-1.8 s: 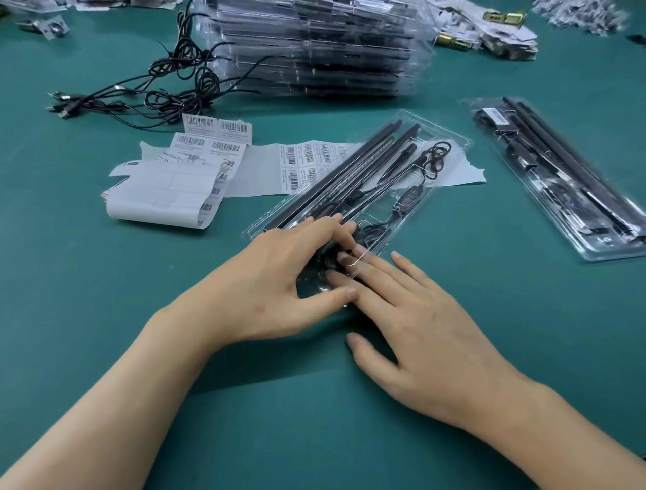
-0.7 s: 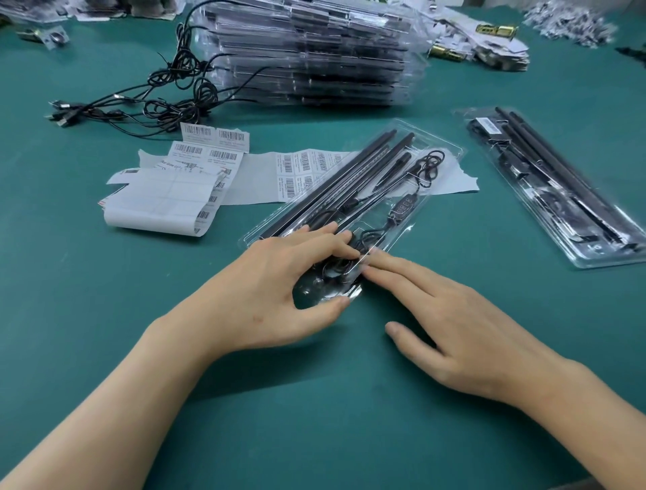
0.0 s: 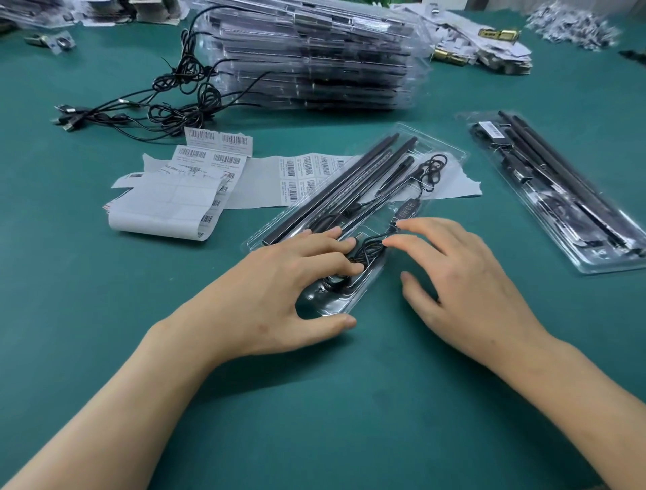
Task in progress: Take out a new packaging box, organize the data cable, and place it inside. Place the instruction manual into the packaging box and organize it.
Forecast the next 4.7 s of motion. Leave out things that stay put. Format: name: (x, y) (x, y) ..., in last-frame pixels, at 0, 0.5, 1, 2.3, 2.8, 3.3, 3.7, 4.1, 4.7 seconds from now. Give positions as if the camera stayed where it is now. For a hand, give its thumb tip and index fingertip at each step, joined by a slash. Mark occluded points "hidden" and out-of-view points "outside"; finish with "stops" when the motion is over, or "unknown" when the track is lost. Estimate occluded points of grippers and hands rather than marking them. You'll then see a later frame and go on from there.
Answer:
clear plastic blister pack with black rods and cable: (358, 212) (368, 214) (400, 220) (411, 222) (394, 225) (388, 234) (395, 235) (395, 235) (400, 229)
small white folded instruction manual: (127, 181) (127, 181) (127, 181) (127, 181) (136, 175) (143, 170) (138, 158) (109, 140) (183, 98)
left hand: (357, 320)/(362, 269) (348, 319)/(354, 278) (321, 308)/(335, 265) (321, 276)/(327, 265) (157, 150)/(181, 137) (134, 173)/(150, 165) (127, 176)/(137, 163) (82, 149)/(93, 130) (167, 115)/(170, 108)
right hand: (409, 279)/(393, 246) (389, 288)/(381, 251) (390, 290)/(387, 253) (421, 237)/(422, 249) (409, 233)/(418, 237) (406, 241)/(405, 209) (406, 243)/(410, 209) (405, 243)/(410, 208) (386, 208)/(397, 200)

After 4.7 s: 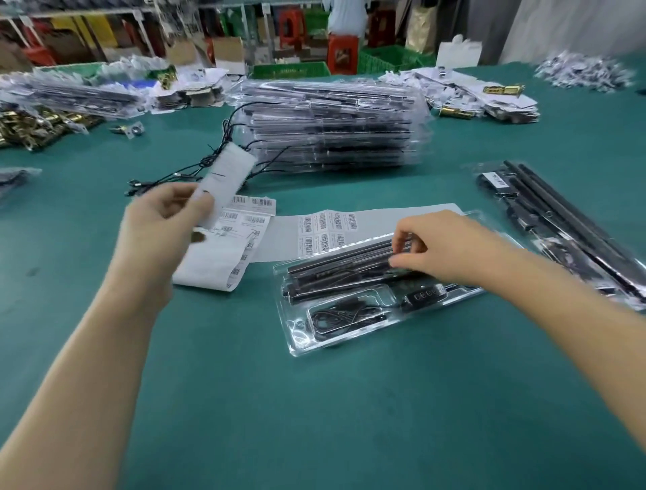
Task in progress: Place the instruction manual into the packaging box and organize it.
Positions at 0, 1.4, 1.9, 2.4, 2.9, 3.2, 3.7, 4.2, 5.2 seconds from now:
clear plastic blister pack with black rods and cable: (402, 279) (391, 281) (386, 283) (385, 282) (382, 279) (383, 279) (382, 281) (386, 283) (392, 266)
small white folded instruction manual: (219, 185) (368, 351) (366, 331) (347, 331) (351, 315) (351, 315) (350, 314) (347, 315) (383, 278)
left hand: (207, 197)/(209, 193) (315, 338)/(308, 336) (313, 327)/(308, 324) (313, 334)/(307, 332) (314, 338)/(309, 335) (314, 336)/(308, 335) (310, 334)/(308, 334) (316, 371)/(309, 354) (303, 322)/(301, 307)
right hand: (388, 261)/(397, 253) (376, 347)/(363, 354) (371, 327)/(366, 328) (372, 331)/(368, 353) (381, 317)/(397, 330) (380, 359)/(378, 335) (371, 359)/(379, 323) (372, 361)/(368, 328) (326, 303)/(327, 309)

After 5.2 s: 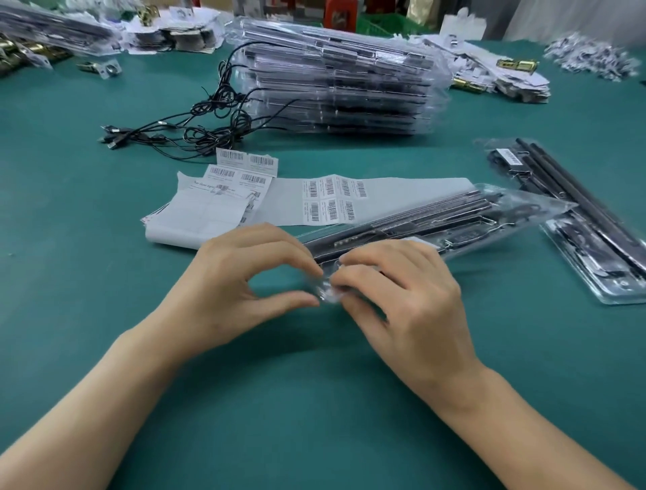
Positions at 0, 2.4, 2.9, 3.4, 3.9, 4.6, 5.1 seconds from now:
clear plastic blister pack with black rods and cable: (424, 232) hidden hidden (392, 239) (383, 254) (388, 254) (393, 222)
small white folded instruction manual: (419, 243) hidden hidden (383, 272) (371, 299) (366, 296) hidden

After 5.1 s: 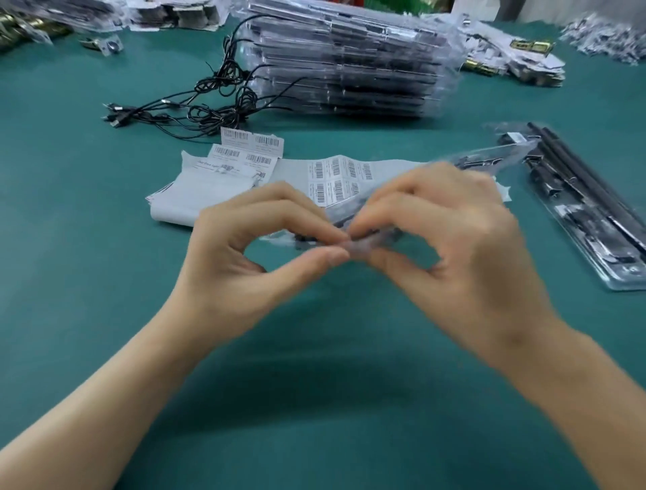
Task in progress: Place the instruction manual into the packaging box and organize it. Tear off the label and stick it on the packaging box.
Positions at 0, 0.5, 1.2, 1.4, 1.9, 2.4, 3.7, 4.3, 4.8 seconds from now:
clear plastic blister pack with black rods and cable: (404, 197) (397, 200) (415, 196) (419, 198) (420, 197) (422, 217) (417, 243) (393, 284) (407, 285)
small white folded instruction manual: hidden hidden hidden hidden hidden hidden hidden (326, 250) (341, 259)
left hand: (342, 253)/(338, 249) (285, 182)/(280, 178) (282, 193)/(283, 187) (283, 194)/(283, 191) (285, 192)/(285, 192) (296, 200)/(296, 209) (341, 254)/(331, 265) (251, 217)/(258, 214) (365, 168)/(361, 141)
right hand: (354, 240)/(353, 232) (280, 181)/(287, 181) (282, 194)/(279, 191) (291, 190)/(288, 188) (299, 185)/(303, 176) (300, 189)/(291, 170) (458, 251)/(428, 269) (404, 356)/(384, 356) (423, 182)/(417, 198)

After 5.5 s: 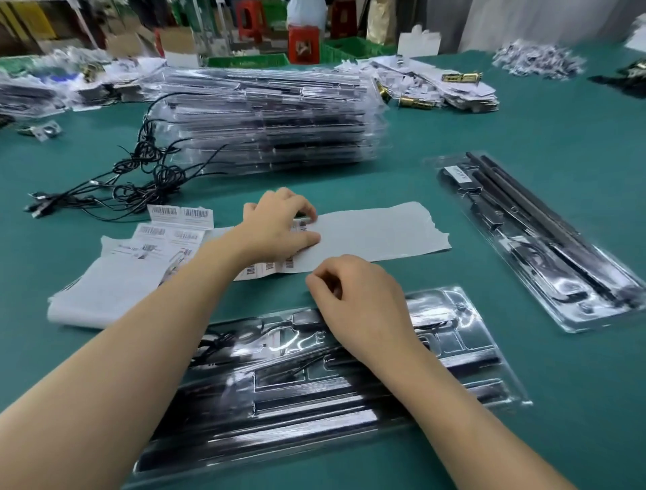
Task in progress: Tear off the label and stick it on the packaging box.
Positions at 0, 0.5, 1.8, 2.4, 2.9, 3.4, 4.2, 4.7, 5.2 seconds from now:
long white backing strip of barcode labels: (318, 240) (321, 224) (292, 205) (298, 204) (299, 204) (293, 215) (297, 212) (289, 227) (315, 226)
small white barcode sticker: hidden hidden hidden hidden hidden (269, 214) (273, 215) (238, 202) (328, 220)
left hand: (322, 234)/(316, 216) (334, 215)/(323, 194) (277, 217)/(276, 210) (272, 214)/(275, 212) (271, 218)/(275, 215) (284, 230)/(275, 209) (272, 223)/(277, 223) (218, 214)/(230, 216) (305, 211)/(307, 215)
right hand: (312, 273)/(313, 289) (314, 267)/(316, 287) (296, 218)/(286, 219) (298, 222)/(282, 223) (297, 227)/(289, 225) (303, 229)/(296, 225) (297, 225)/(293, 227) (306, 228)/(305, 233) (419, 178)/(404, 238)

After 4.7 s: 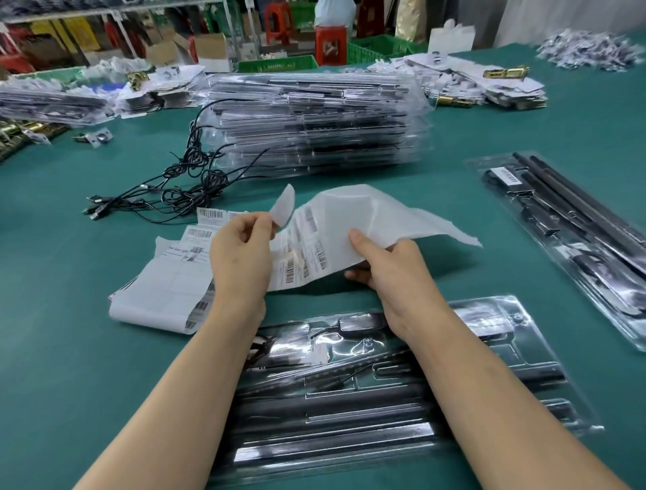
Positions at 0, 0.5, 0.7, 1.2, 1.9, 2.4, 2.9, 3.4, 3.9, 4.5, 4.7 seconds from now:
clear plastic blister pack with black rods and cable: (376, 384) (376, 384) (376, 384) (376, 384) (376, 384) (376, 384) (376, 384) (376, 384) (376, 384) (365, 393) (354, 402)
long white backing strip of barcode labels: (338, 232) (383, 236) (415, 283) stops
small white barcode sticker: (283, 206) (381, 226) (426, 280) (467, 321) (465, 320) (465, 323) (464, 325) (466, 326) (461, 328) (463, 331) (448, 311)
left hand: (263, 218)/(275, 220) (358, 218)/(359, 221) (412, 261)/(401, 268) (424, 310)/(428, 309) (446, 320)/(434, 324) (446, 321)/(435, 325) (450, 339)/(442, 327) (467, 380)/(464, 317) (449, 359)/(444, 317) (429, 424)/(403, 283) (417, 373)/(381, 303)
right hand: (350, 233)/(348, 237) (485, 184)/(461, 246) (501, 228)/(487, 283) (469, 311)/(487, 330) (474, 303)/(484, 316) (477, 307)/(484, 320) (479, 313)/(491, 319) (478, 350)/(468, 317) (486, 356)/(460, 303) (532, 336)/(514, 294) (554, 332)/(530, 300)

